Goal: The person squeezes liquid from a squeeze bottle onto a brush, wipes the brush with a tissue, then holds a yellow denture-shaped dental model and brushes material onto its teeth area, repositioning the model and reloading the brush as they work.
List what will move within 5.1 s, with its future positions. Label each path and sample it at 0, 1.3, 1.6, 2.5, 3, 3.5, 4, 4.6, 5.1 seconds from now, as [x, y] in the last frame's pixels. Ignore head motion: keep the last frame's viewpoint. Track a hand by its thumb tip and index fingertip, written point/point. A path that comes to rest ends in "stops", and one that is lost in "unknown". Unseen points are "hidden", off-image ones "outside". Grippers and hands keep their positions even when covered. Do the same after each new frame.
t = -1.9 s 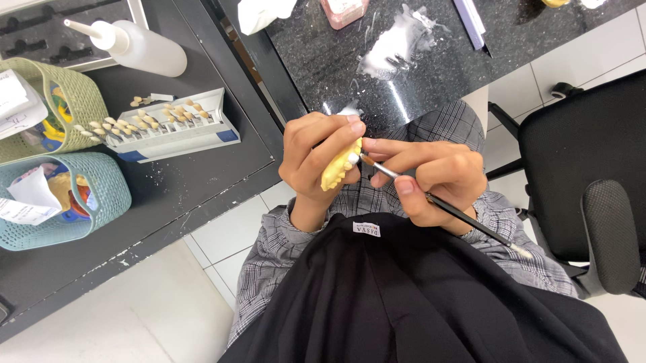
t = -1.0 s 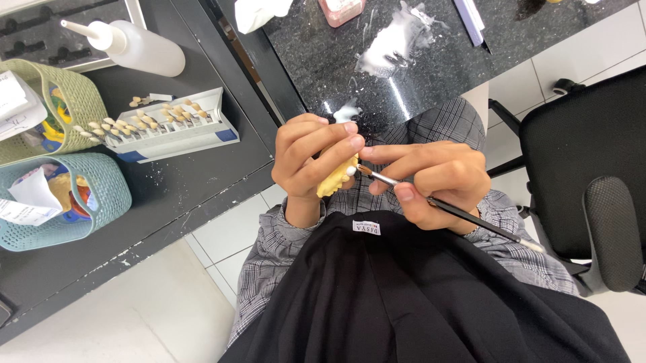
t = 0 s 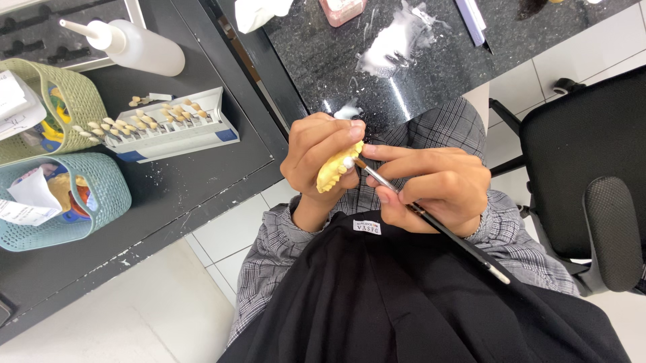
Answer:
yellow dental model: [337, 167] [336, 151] [341, 136] [346, 135] [347, 135] [338, 112] [326, 105] [335, 95] [333, 99]
black-handled brush with white end: [432, 221] [431, 205] [432, 194] [431, 190] [436, 190] [421, 174] [418, 163] [448, 131] [452, 134]
left hand: [362, 176]/[353, 129] [354, 133]/[351, 116] [349, 125]/[359, 111] [356, 125]/[358, 110] [359, 126]/[357, 109] [347, 108]/[349, 84] [330, 99]/[330, 74] [338, 98]/[330, 71] [349, 108]/[326, 71]
right hand: [373, 183]/[400, 186] [383, 173]/[409, 184] [386, 157]/[405, 157] [374, 149]/[400, 151] [379, 153]/[402, 154] [373, 130]/[389, 134] [377, 132]/[399, 126] [387, 106]/[415, 98] [382, 105]/[411, 102]

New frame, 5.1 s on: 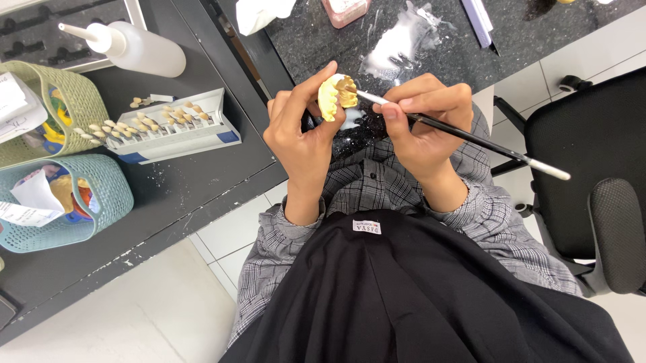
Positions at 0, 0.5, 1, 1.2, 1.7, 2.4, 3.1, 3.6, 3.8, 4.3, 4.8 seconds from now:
black-handled brush with white end: [455, 131] [455, 128] [461, 125] [465, 121] [464, 121] [466, 121] [464, 120] [465, 120] [461, 121] [453, 121] [451, 123]
left hand: [351, 105]/[329, 67] [348, 108]/[329, 68] [352, 105]/[331, 69] [349, 104]/[330, 68] [351, 105]/[331, 69] [354, 103]/[332, 68] [351, 106]/[332, 69] [351, 106]/[331, 68] [346, 103]/[331, 68] [335, 92]/[335, 74] [337, 96]/[335, 75]
right hand: [385, 102]/[414, 99] [384, 97]/[413, 94] [388, 98]/[415, 95] [396, 94]/[424, 90] [395, 93]/[423, 90] [394, 93]/[421, 90] [393, 92]/[420, 91] [390, 94]/[416, 91] [386, 94]/[411, 92] stops

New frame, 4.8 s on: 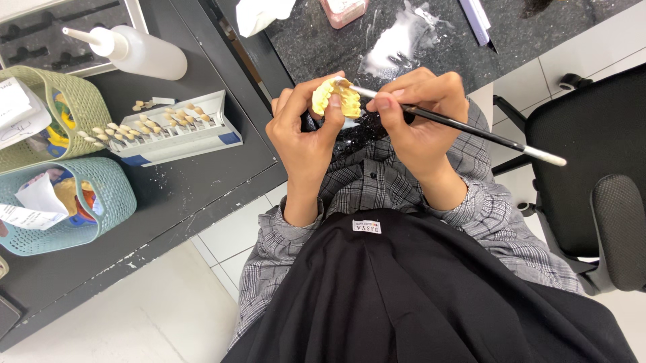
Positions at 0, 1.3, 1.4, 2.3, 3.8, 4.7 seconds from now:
black-handled brush with white end: [451, 123] [413, 147] [409, 151] [482, 95] [472, 114] [476, 103]
left hand: [337, 98]/[335, 77] [335, 95]/[336, 78] [334, 97]/[336, 83] [334, 105]/[331, 99] [332, 105]/[329, 98] [335, 103]/[334, 94]
right hand: [384, 94]/[408, 94] [374, 117]/[397, 118] [369, 119]/[391, 122] [413, 85]/[404, 83] [397, 96]/[394, 94] [399, 93]/[395, 93]

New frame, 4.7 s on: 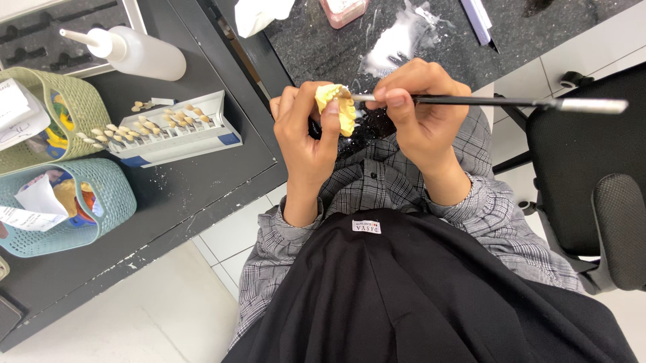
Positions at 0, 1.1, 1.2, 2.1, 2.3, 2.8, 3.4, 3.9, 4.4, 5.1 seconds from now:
yellow dental model: [337, 106] [339, 106] [339, 106] [321, 104] [329, 110] [333, 112] [338, 119] [359, 114] [338, 129] [357, 144]
black-handled brush with white end: [476, 101] [495, 106] [485, 106] [471, 109] [423, 142] [402, 167] [414, 141] [426, 126] [438, 140] [451, 127]
left hand: [335, 101]/[334, 92] [337, 102]/[336, 93] [337, 102]/[335, 93] [327, 97]/[333, 78] [340, 103]/[332, 79] [339, 105]/[334, 81] [346, 116]/[338, 88] [383, 145]/[345, 104] [375, 141]/[312, 107] [386, 162]/[353, 125]
right hand: [399, 91]/[395, 91] [413, 88]/[409, 85] [409, 92]/[405, 88] [424, 92]/[439, 78] [384, 116]/[413, 110] [359, 136]/[382, 133] [357, 112]/[384, 107] [372, 92]/[396, 97] [376, 140]/[398, 119] [391, 121]/[415, 114]

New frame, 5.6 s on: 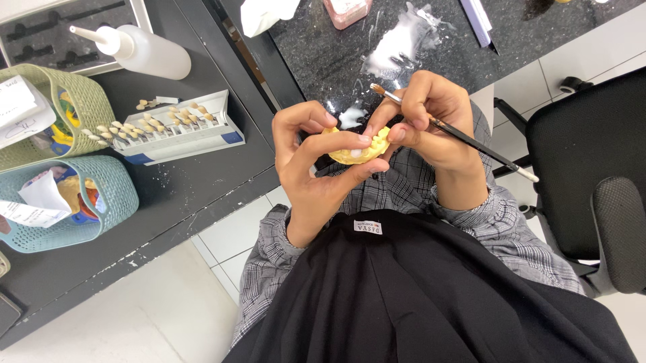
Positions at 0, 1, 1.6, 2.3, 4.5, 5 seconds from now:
yellow dental model: [358, 149] [360, 150] [375, 137] [377, 120] [377, 94] [355, 92]
black-handled brush with white end: [453, 132] [455, 131] [473, 122] [474, 127] hidden [456, 17]
left hand: [387, 167]/[359, 137] [381, 180]/[339, 131] [352, 142]/[365, 115] [335, 107]/[331, 98] [387, 112]/[368, 89] [374, 109]/[346, 105]
right hand: [395, 128]/[419, 121] [398, 128]/[424, 123] [417, 115]/[440, 109] [419, 101]/[443, 106] unknown

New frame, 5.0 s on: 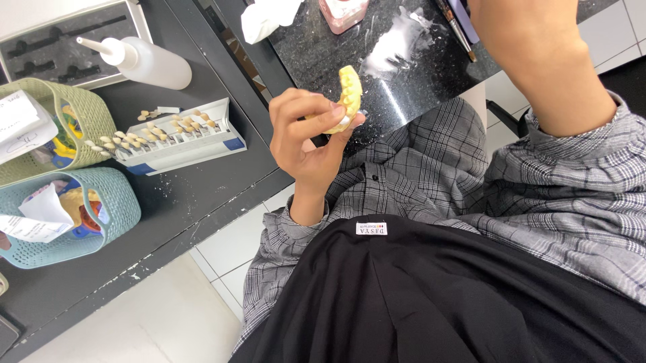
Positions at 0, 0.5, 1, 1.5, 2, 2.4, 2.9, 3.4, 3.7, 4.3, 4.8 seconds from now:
yellow dental model: [348, 100] [339, 104] [341, 120] [336, 126] [332, 125] [332, 122] [330, 122] [337, 123] [335, 124] [338, 116] [339, 116]
silver craft knife: hidden hidden [458, 152] [406, 179] [404, 186] [405, 187] [408, 191] [413, 186] [409, 192] [409, 185] [409, 184]
left hand: [367, 116]/[340, 113] [360, 112]/[337, 109] [361, 135]/[328, 125] [355, 138]/[324, 138] [349, 134]/[321, 137] [349, 134]/[321, 137] [349, 134]/[321, 137] [353, 136]/[323, 130] [352, 136]/[323, 126] [350, 129]/[327, 122] [351, 129]/[331, 121]

